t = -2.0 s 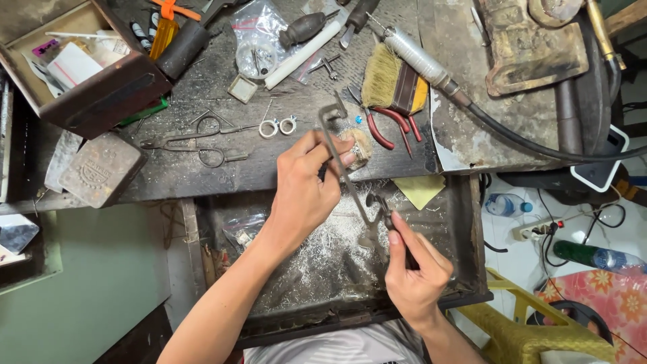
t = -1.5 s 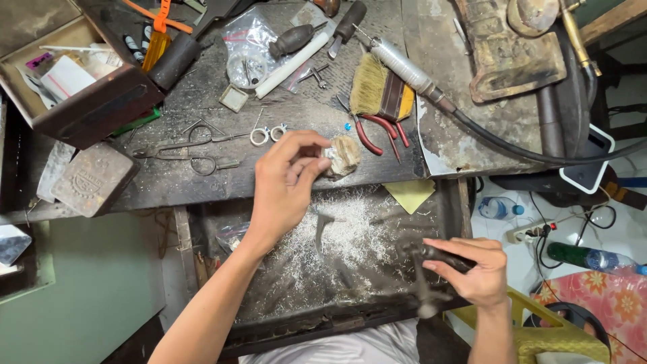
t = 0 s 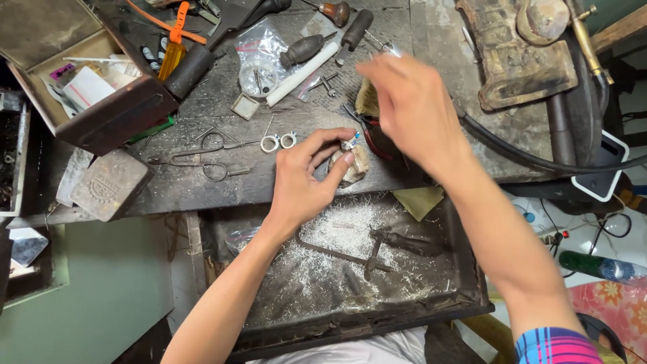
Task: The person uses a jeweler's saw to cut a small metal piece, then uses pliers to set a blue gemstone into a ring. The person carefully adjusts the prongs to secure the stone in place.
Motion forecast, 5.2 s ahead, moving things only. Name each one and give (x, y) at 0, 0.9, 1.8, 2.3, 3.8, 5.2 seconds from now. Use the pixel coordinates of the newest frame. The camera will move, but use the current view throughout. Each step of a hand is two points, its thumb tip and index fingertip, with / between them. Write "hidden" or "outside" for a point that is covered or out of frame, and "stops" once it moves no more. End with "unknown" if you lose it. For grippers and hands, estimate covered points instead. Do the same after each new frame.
black-handled blade tool: (354, 34) (398, 143) (385, 144) (384, 136) (370, 134) (396, 156)
left hand: (351, 155)/(354, 136) (350, 149)/(357, 140) (350, 147)/(358, 138) (350, 146)/(359, 137) (352, 144)/(360, 138) (365, 155)/(352, 143)
right hand: (380, 78)/(358, 69) (378, 147)/(375, 136) (371, 145)/(386, 150) (372, 140)/(378, 150) (370, 144)/(362, 145) (381, 151)/(375, 147)

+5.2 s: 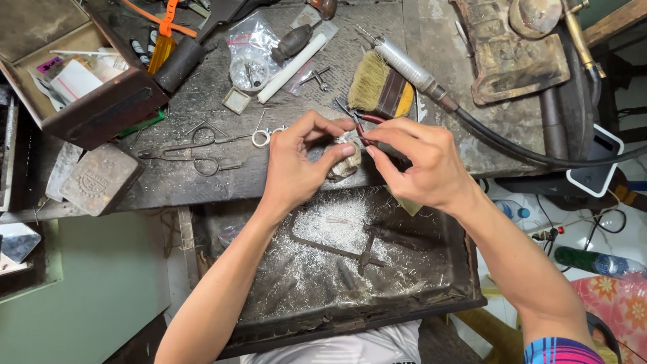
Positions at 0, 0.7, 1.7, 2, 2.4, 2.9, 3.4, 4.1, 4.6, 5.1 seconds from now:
silver pronged ring: (344, 140) (350, 139) (351, 139) (350, 138) (350, 140) (351, 139) (347, 138) (317, 117) (346, 136) (344, 139)
black-handled blade tool: (386, 149) (384, 144) (383, 154) (385, 159) (386, 148) (388, 136) (390, 124) hidden hidden hidden
wide yellow paintbrush: (381, 88) (381, 88) (381, 88) (381, 88) (381, 88) (381, 88) (381, 88) (381, 69) (379, 74) (379, 74)
left hand: (355, 148)/(343, 135) (344, 140)/(355, 132) (344, 140)/(355, 132) (343, 140)/(354, 132) (344, 139)/(355, 133) (345, 140)/(355, 134) (340, 139)/(351, 129) (317, 126)/(309, 101) (340, 138)/(350, 124) (343, 140)/(347, 133)
right hand: (371, 144)/(365, 139) (368, 140)/(365, 140) (367, 144)/(362, 142) (367, 150)/(361, 148) (365, 148)/(357, 146) (366, 146)/(356, 144) (381, 124)/(379, 120) (355, 130)/(357, 134) (365, 135)/(361, 130) (349, 136)/(351, 131)

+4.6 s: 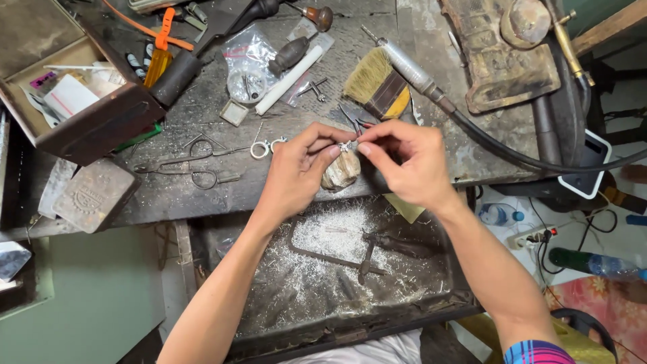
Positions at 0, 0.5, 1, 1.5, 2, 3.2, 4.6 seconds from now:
blue gemstone: hidden (345, 147) (346, 147) (348, 146) hidden (345, 144) (342, 129)
left hand: (339, 149)/(349, 135) (342, 150)/(346, 144) (342, 151)/(345, 148) (345, 152)/(345, 146) (343, 149)/(345, 149) (336, 153)/(345, 141) (332, 135)/(339, 121)
right hand: (364, 145)/(360, 141) (349, 147)/(350, 141) (350, 146)/(353, 140) (353, 147)/(354, 141) (353, 145)/(355, 140) (361, 146)/(356, 138) (348, 137)/(351, 127)

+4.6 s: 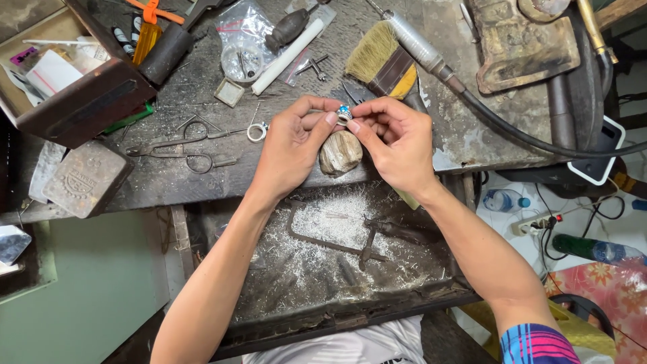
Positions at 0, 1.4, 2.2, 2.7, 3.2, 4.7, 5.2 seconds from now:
silver pronged ring: (343, 117) (350, 129) stops
blue gemstone: (344, 110) (351, 128) stops
red-handled pliers: (356, 99) (356, 99) (356, 99) (356, 99) (356, 99) (406, 121) (384, 152)
left hand: (334, 117)/(341, 102) (346, 129)/(347, 126) (343, 128)/(348, 130) (341, 129)/(347, 128) (342, 128)/(346, 131) (345, 127)/(330, 140) (346, 127)/(332, 138)
right hand: (351, 119)/(353, 108) (361, 129)/(356, 125) (362, 129)/(357, 125) (355, 128)/(363, 135) (353, 127)/(364, 138) (395, 135)/(378, 138) (378, 151)/(372, 177)

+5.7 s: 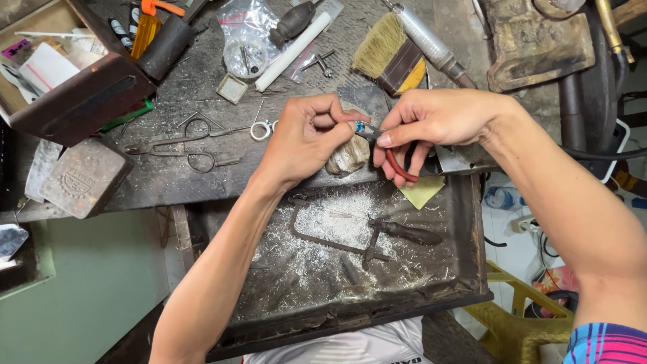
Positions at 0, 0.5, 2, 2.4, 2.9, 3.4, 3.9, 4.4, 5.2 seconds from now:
silver pronged ring: (358, 127) (356, 129) (355, 112) (352, 119) (352, 124) (356, 130) stops
red-handled pliers: (394, 152) (394, 149) (404, 115) (392, 114) (395, 120) (399, 127) (403, 115) (405, 117) (389, 155)
left hand: (351, 127)/(338, 137) (353, 127)/(341, 138) (358, 125)/(354, 93) (363, 128)/(352, 102) (365, 135)/(350, 115) (355, 134)/(358, 121) (354, 132)/(350, 130) (357, 131)/(353, 131) (353, 132)/(332, 139)
right hand: (376, 145)/(378, 171) (375, 146)/(387, 172) (374, 133)/(371, 112) (363, 127)/(361, 111) (362, 122)/(361, 115) (368, 125)/(365, 126) (362, 126)/(366, 123) (375, 125)/(370, 121) (383, 149)/(378, 176)

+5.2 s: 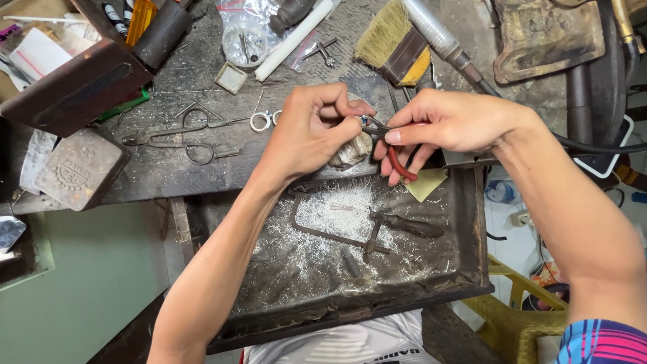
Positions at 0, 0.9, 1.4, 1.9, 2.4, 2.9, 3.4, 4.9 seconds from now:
silver pronged ring: (364, 120) (365, 120) (363, 119) (361, 120) (364, 118) (378, 147) (379, 146) (376, 153)
blue gemstone: (364, 120) (365, 120) (363, 119) (360, 120) (365, 118) (379, 147) (380, 146) (376, 153)
red-handled pliers: (392, 146) (398, 143) (397, 142) (395, 145) (417, 153) (416, 163) stops
left hand: (356, 122)/(335, 129) (358, 120)/(340, 131) (357, 121)/(341, 132) (352, 129)/(341, 128) (371, 129)/(377, 108) (376, 155)/(368, 150) (386, 158)/(373, 146) (383, 162)/(370, 152)
right hand: (386, 139)/(380, 168) (383, 137)/(399, 166) (380, 138)/(398, 165) (387, 140)/(387, 166) (407, 147)/(396, 174) (405, 165)/(403, 189) (397, 162)/(413, 187) (400, 163)/(418, 188)

